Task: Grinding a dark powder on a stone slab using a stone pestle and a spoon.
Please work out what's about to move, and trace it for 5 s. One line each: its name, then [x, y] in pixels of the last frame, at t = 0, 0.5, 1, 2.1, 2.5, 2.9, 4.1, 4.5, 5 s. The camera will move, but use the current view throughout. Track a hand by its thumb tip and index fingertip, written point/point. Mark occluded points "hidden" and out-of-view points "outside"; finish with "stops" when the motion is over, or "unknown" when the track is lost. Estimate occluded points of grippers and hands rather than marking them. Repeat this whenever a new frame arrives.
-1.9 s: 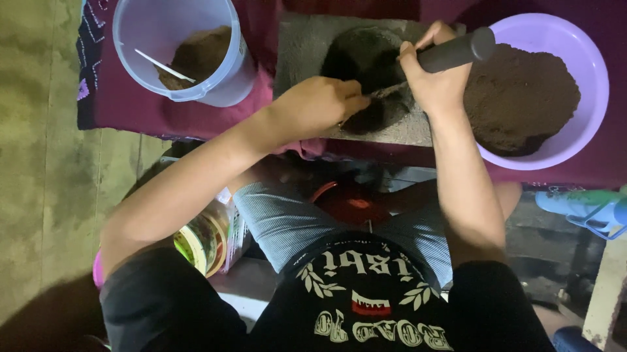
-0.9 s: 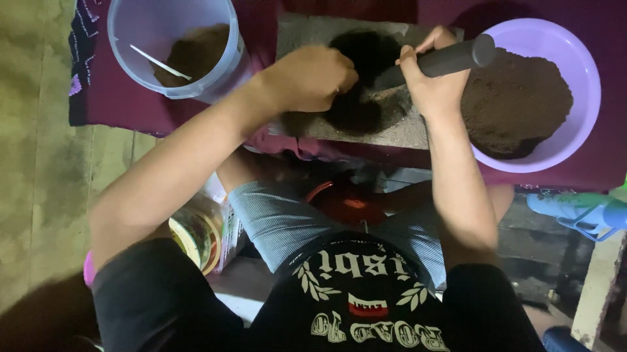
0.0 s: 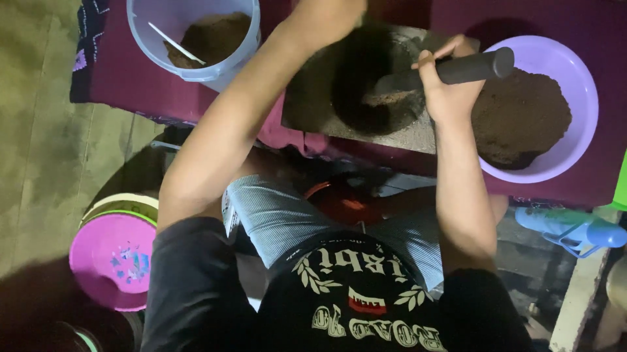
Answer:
dark stone pestle: [447, 72] [450, 76] [452, 117] [451, 145] [417, 112] [409, 128] [431, 139] [399, 115] [415, 131]
metal spoon: hidden hidden [324, 14] [313, 25] stops
right hand: [426, 49]/[435, 63] [434, 45]/[445, 42] [493, 147]/[467, 110] [469, 162]/[438, 156] [432, 107]/[405, 116] [425, 153]/[404, 156] [481, 189]/[455, 181] [426, 129]/[405, 138] [465, 183]/[434, 177]

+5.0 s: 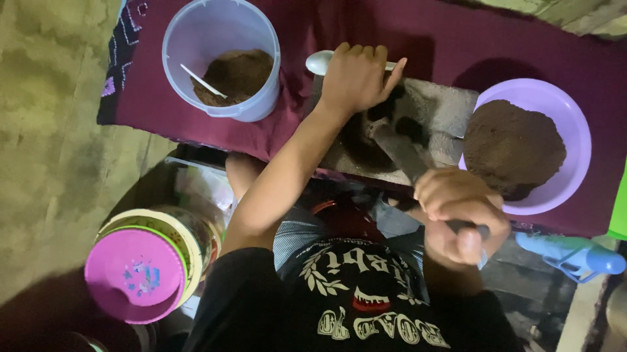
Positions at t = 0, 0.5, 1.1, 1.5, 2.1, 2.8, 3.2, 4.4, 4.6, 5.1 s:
dark stone pestle: [419, 174] [413, 150] [443, 175] [411, 154] [445, 181] [408, 151] [449, 189] [419, 140] [428, 148] [447, 167]
right hand: [463, 225]/[436, 216] [437, 166]/[414, 168] [459, 220]/[448, 217] [444, 163]/[420, 169] [501, 229]/[463, 218] [436, 168]/[416, 170] [513, 263]/[481, 244] [439, 147]/[415, 156] [447, 153]/[420, 162] [472, 193]/[442, 197]

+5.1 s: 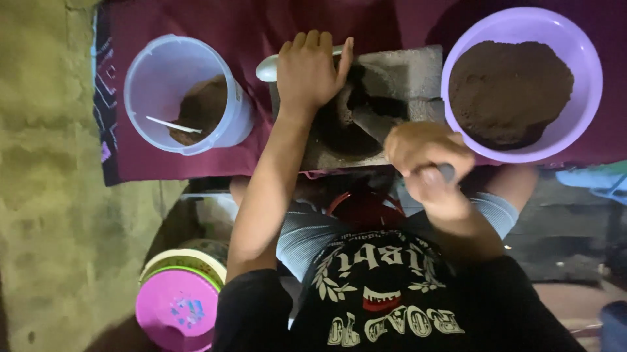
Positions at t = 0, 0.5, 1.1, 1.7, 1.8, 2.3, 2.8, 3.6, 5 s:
dark stone pestle: [397, 143] [359, 130] [384, 158] [366, 146] [361, 148] [357, 159] [369, 146] [361, 131] [359, 131]
right hand: [425, 165]/[405, 173] [389, 131]/[373, 142] [423, 208]/[398, 195] [378, 163]/[365, 167] [371, 167]/[363, 171] [384, 195]/[369, 187] [375, 173]/[368, 175] [383, 136]/[370, 142] [387, 136]/[375, 146]

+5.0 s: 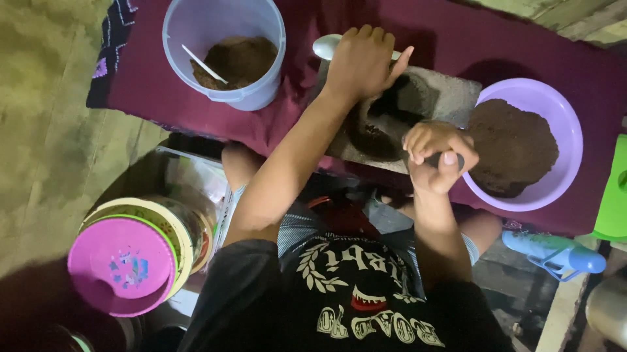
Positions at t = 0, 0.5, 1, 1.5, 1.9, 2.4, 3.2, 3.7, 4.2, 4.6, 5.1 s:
dark stone pestle: [415, 140] [408, 148] [406, 152] [410, 155] [410, 157] [443, 181] [441, 181] [409, 153] [408, 175] [416, 142] [420, 159]
left hand: [412, 51]/[382, 55] [416, 52]/[384, 56] [411, 51]/[381, 55] [415, 56]/[385, 58] [416, 54]/[386, 55] [414, 63]/[385, 56] [412, 63]/[384, 59] stops
right hand: [445, 152]/[422, 159] [451, 170]/[428, 183] [429, 176]/[407, 174] [437, 179]/[414, 177] [430, 179]/[406, 178] [459, 235]/[429, 216] [450, 211]/[425, 208] [421, 166]/[399, 174] [428, 205]/[406, 195] [430, 142]/[406, 153] [442, 165]/[417, 173]

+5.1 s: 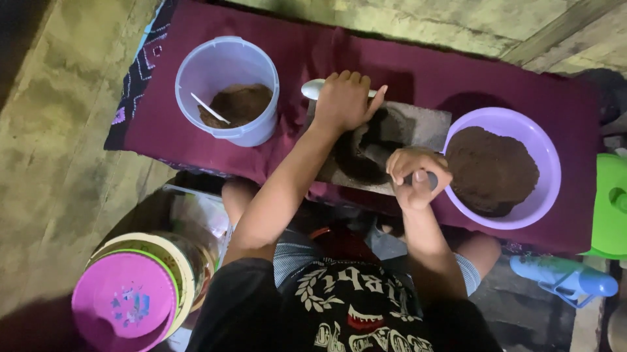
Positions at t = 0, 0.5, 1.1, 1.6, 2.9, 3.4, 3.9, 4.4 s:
dark stone pestle: [398, 166] [391, 137] [392, 166] [391, 156] [393, 162] [403, 179] [386, 160] [393, 174]
right hand: [416, 169]/[398, 180] [401, 127]/[402, 127] [419, 179]/[398, 182] [411, 158]/[392, 167] [415, 173]/[399, 177] [439, 207]/[418, 208] [404, 171]/[388, 174] [427, 215]/[402, 206]

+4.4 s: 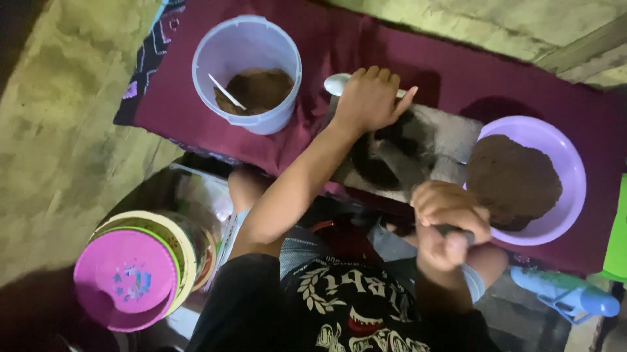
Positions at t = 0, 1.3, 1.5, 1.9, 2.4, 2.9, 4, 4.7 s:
dark stone pestle: [419, 188] [410, 165] [411, 168] [410, 182] [404, 169] [413, 186] [400, 173] [443, 211]
right hand: [453, 237]/[424, 222] [433, 169]/[410, 175] [427, 174]/[410, 180] [429, 202]/[412, 201] [412, 176]/[400, 179] [442, 222]/[421, 215] [425, 198]/[407, 198] [489, 242]/[473, 244]

